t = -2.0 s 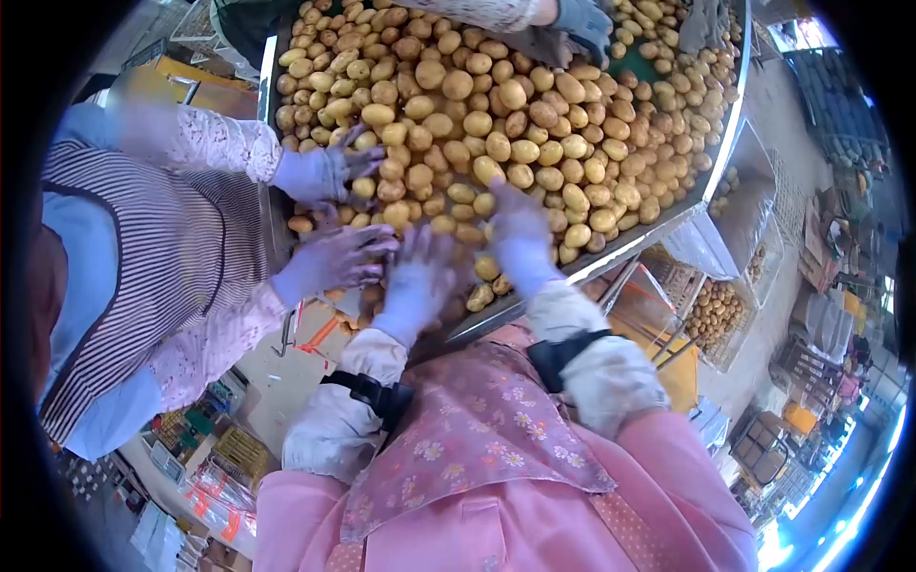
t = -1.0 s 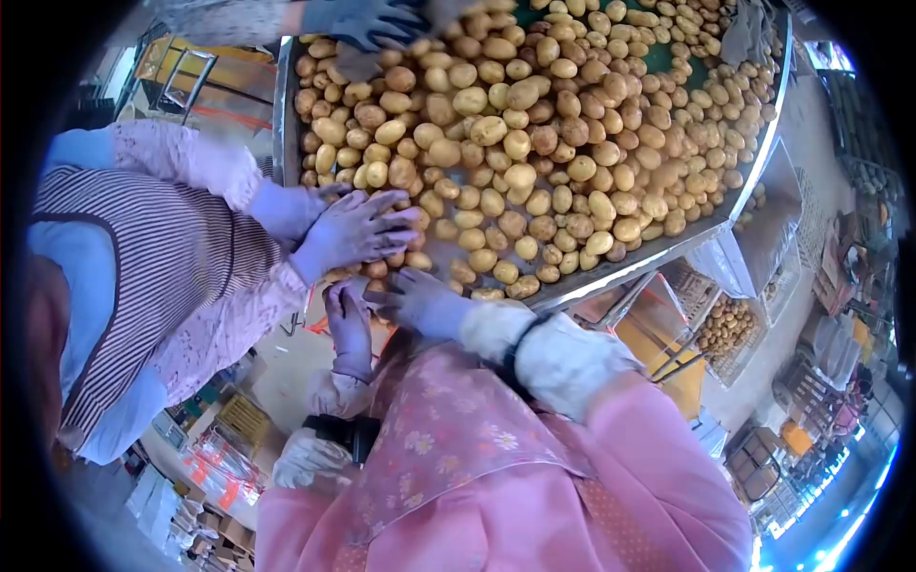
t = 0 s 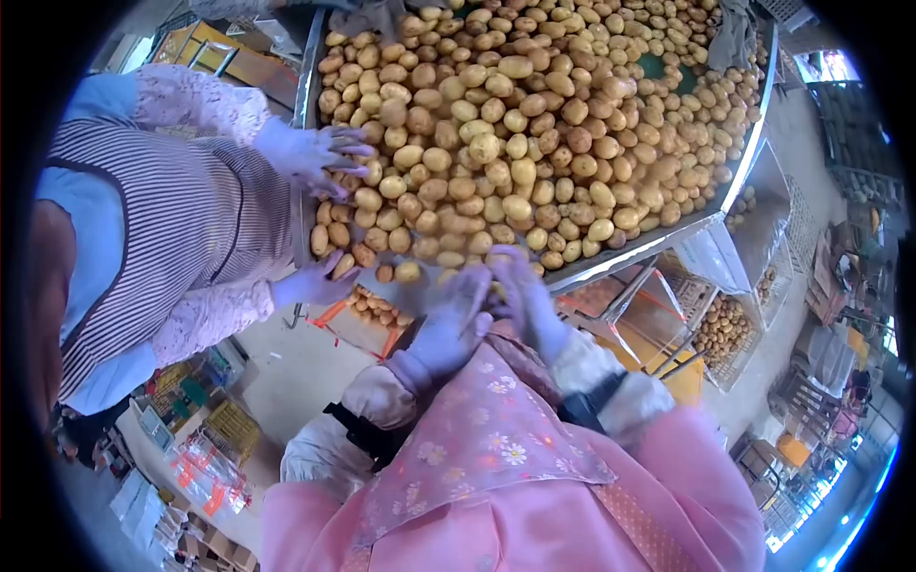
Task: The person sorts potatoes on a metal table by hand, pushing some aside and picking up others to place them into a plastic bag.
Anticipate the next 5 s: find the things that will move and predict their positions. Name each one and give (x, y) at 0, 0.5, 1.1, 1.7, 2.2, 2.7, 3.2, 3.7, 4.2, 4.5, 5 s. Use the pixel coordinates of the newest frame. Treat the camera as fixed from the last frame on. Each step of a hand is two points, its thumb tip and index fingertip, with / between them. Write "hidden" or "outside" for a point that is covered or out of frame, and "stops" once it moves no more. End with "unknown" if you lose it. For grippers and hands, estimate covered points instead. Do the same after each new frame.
small yellow potato: hidden hidden hidden hidden (486, 262) (466, 280) hidden hidden hidden hidden hidden
left hand: (474, 306)/(473, 270) (462, 296)/(467, 269) (424, 227)/(418, 194) (421, 246)/(421, 229) (407, 285)/(407, 274) (471, 285)/(464, 248) (503, 337)/(516, 296) (419, 310)/(416, 281) (442, 301)/(444, 279) (394, 317)/(392, 292) (430, 305)/(425, 278)
right hand: (511, 262)/(499, 251) (502, 260)/(492, 237) (486, 137)/(476, 107) (409, 202)/(400, 189) (497, 256)/(484, 244) (477, 269)/(473, 248) (596, 259)/(610, 232) (422, 191)/(430, 175) (486, 251)/(486, 210) (485, 239)/(484, 193) (513, 249)/(514, 213)

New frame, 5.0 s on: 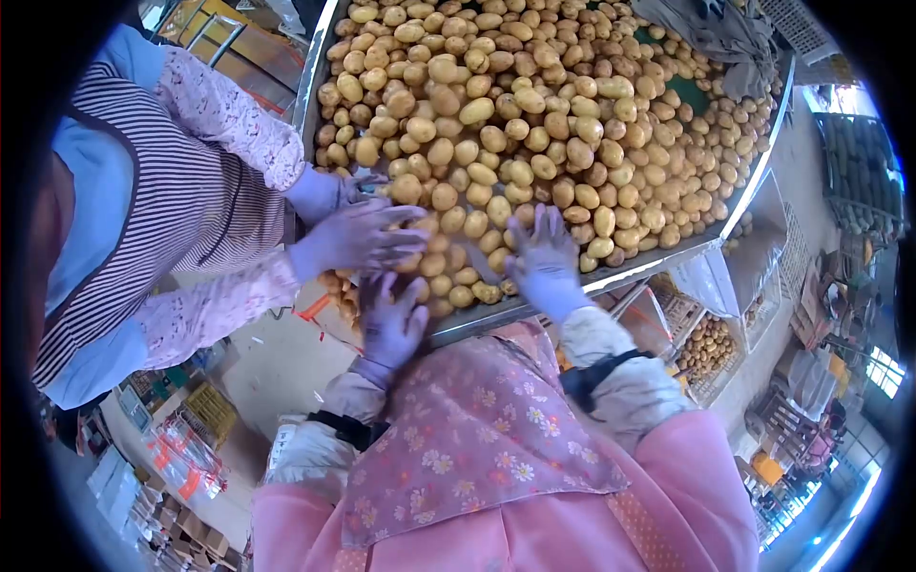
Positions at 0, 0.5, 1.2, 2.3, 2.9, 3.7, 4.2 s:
left hand: (422, 310)/(418, 282) (359, 284)/(358, 262) (417, 294)/(417, 279) (473, 294)/(484, 269) (411, 225)/(403, 193) (386, 257)/(386, 233) (457, 236)/(466, 221)
right hand: (510, 259)/(514, 222) (424, 234)/(412, 219) (530, 240)/(527, 224) (565, 278)/(579, 249) (436, 274)/(420, 234) (450, 229)/(450, 209) (607, 260)/(615, 235)

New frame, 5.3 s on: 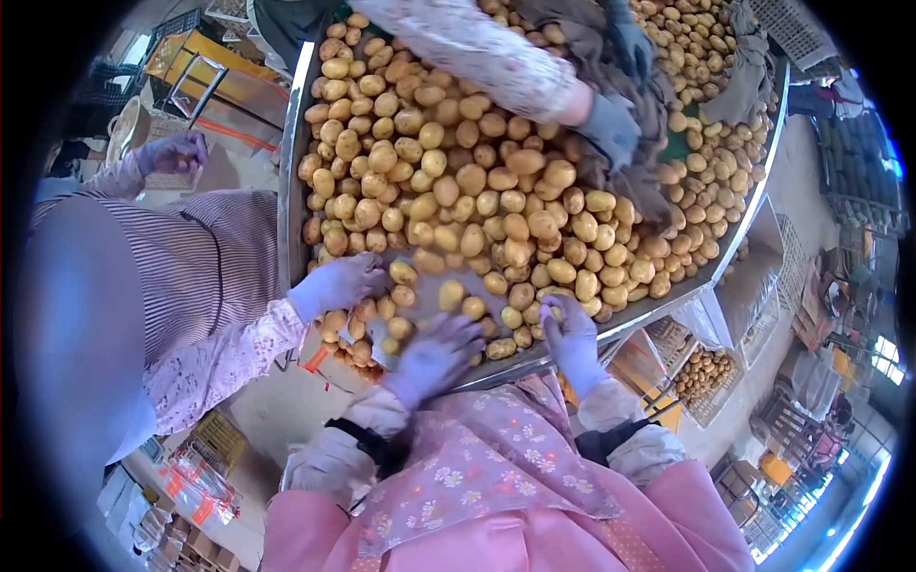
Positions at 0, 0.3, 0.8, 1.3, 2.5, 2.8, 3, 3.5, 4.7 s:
left hand: (471, 367)/(480, 337) (392, 340)/(393, 315) (399, 304)/(400, 281) (392, 318)/(390, 294) (406, 347)/(403, 326) (468, 388)/(477, 368) (449, 380)/(455, 359) (397, 356)/(385, 332) (369, 360)/(360, 354)
right hand: (535, 320)/(535, 302) (459, 308)/(456, 288) (456, 300)/(462, 264) (466, 320)/(468, 283) (478, 337)/(476, 311) (513, 340)/(513, 309) (435, 331)/(417, 304) (412, 170)/(407, 135) (490, 347)/(465, 334)

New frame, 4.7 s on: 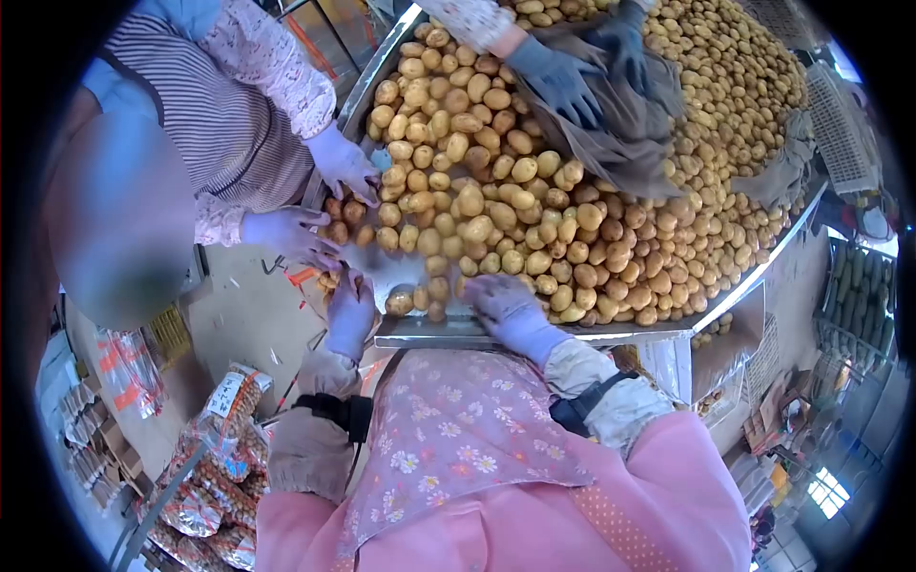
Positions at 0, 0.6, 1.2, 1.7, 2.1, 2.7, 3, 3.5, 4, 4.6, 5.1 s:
wire stand with clear orange-striped plastic bag: (279, 426) (279, 426) (279, 426) (279, 426) (302, 453) (307, 420) (314, 372) (328, 314) (333, 303) (329, 295) (318, 262)
left hand: (364, 283)/(357, 275) (357, 352)/(355, 351) (332, 377)/(333, 375) (369, 470)/(369, 466) (343, 464)/(345, 462) (372, 406)/(370, 404) (392, 362)/(392, 364) (404, 330)/(407, 329) (405, 336)/(405, 328) (393, 339)/(402, 336) (417, 189)/(426, 164)
right hand: (486, 308)/(468, 288) (480, 306)/(464, 290) (457, 288)/(447, 269) (416, 312)/(408, 286) (429, 365)/(419, 343) (478, 337)/(467, 316) (496, 339)/(481, 316) (495, 340)/(484, 321) (495, 340)/(483, 320) (492, 336)/(484, 312) (460, 234)/(442, 215)

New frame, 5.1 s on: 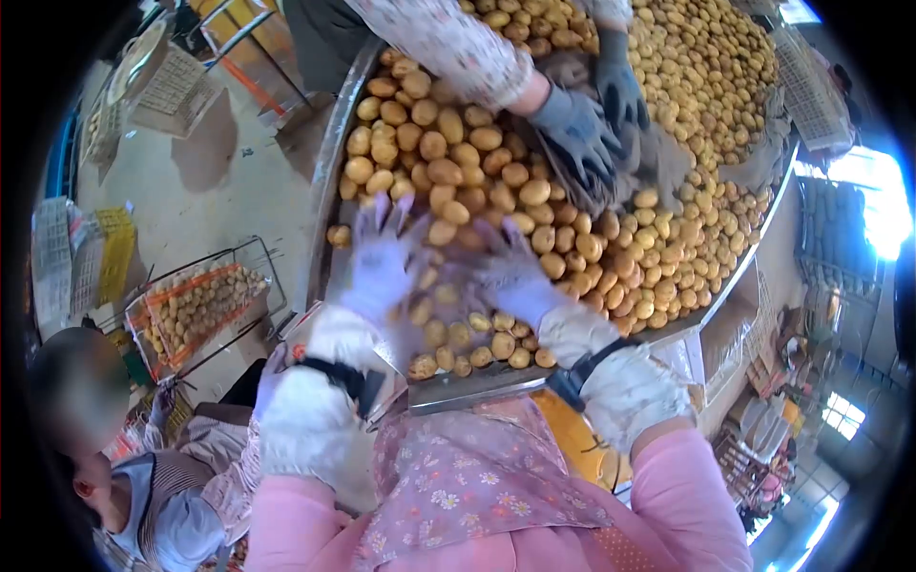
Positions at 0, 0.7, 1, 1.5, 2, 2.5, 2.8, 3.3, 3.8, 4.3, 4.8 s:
small yellow potato: hidden hidden hidden hidden hidden (548, 385) (538, 402) hidden hidden hidden hidden
left hand: (422, 253)/(427, 223) (452, 379)/(448, 342) (397, 351)/(404, 326) (400, 301)/(397, 264) (421, 307)/(428, 280) (461, 268)/(467, 252) (519, 385)/(536, 356) (458, 318)/(467, 290) (406, 228)/(402, 188) (412, 308)/(427, 281) (489, 380)/(503, 357)
right hand: (475, 290)/(450, 272) (501, 352)/(503, 318) (493, 335)/(492, 295) (506, 334)/(513, 299) (515, 341)/(533, 311) (552, 363)/(543, 354) (562, 383)/(553, 368) (524, 326)/(552, 294) (458, 270)/(479, 225) (509, 374)/(512, 353) (570, 382)/(570, 368)

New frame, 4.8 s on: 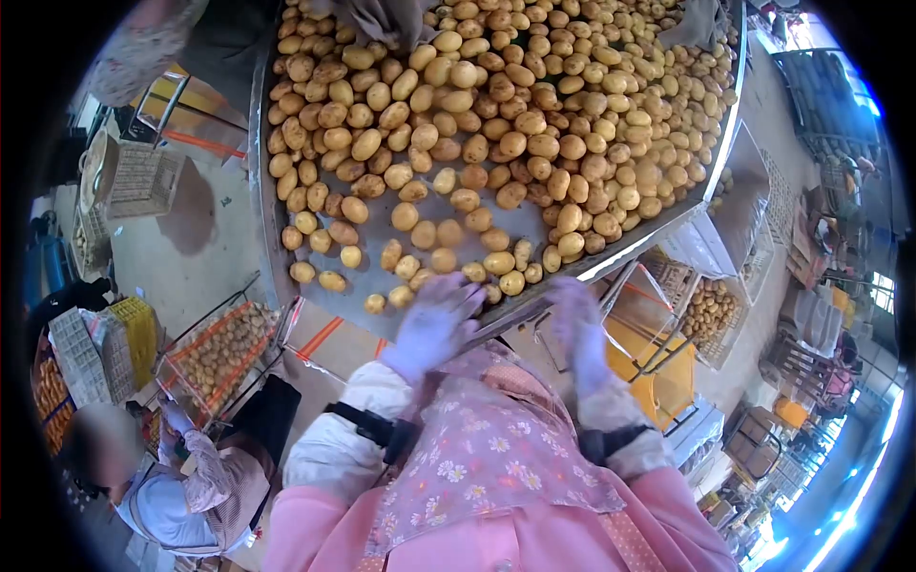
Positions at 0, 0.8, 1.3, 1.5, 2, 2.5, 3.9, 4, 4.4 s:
small yellow potato: hidden hidden hidden hidden hidden hidden (457, 186) (495, 214) (597, 269)
left hand: (468, 319)/(475, 290) (350, 271)/(346, 242) (328, 243)/(323, 235) (335, 203)/(333, 182) (485, 282)/(482, 244) (434, 264)/(416, 227) (343, 349)/(330, 327) (341, 306)/(327, 279) (345, 265)/(330, 239)
right hand: (563, 299)/(560, 285) (476, 211)/(485, 156) (426, 168)/(427, 122) (416, 194)/(401, 154) (502, 254)/(494, 241) (538, 256)/(536, 216) (455, 202)/(447, 178) (482, 220)/(479, 200) (589, 276)/(585, 256)

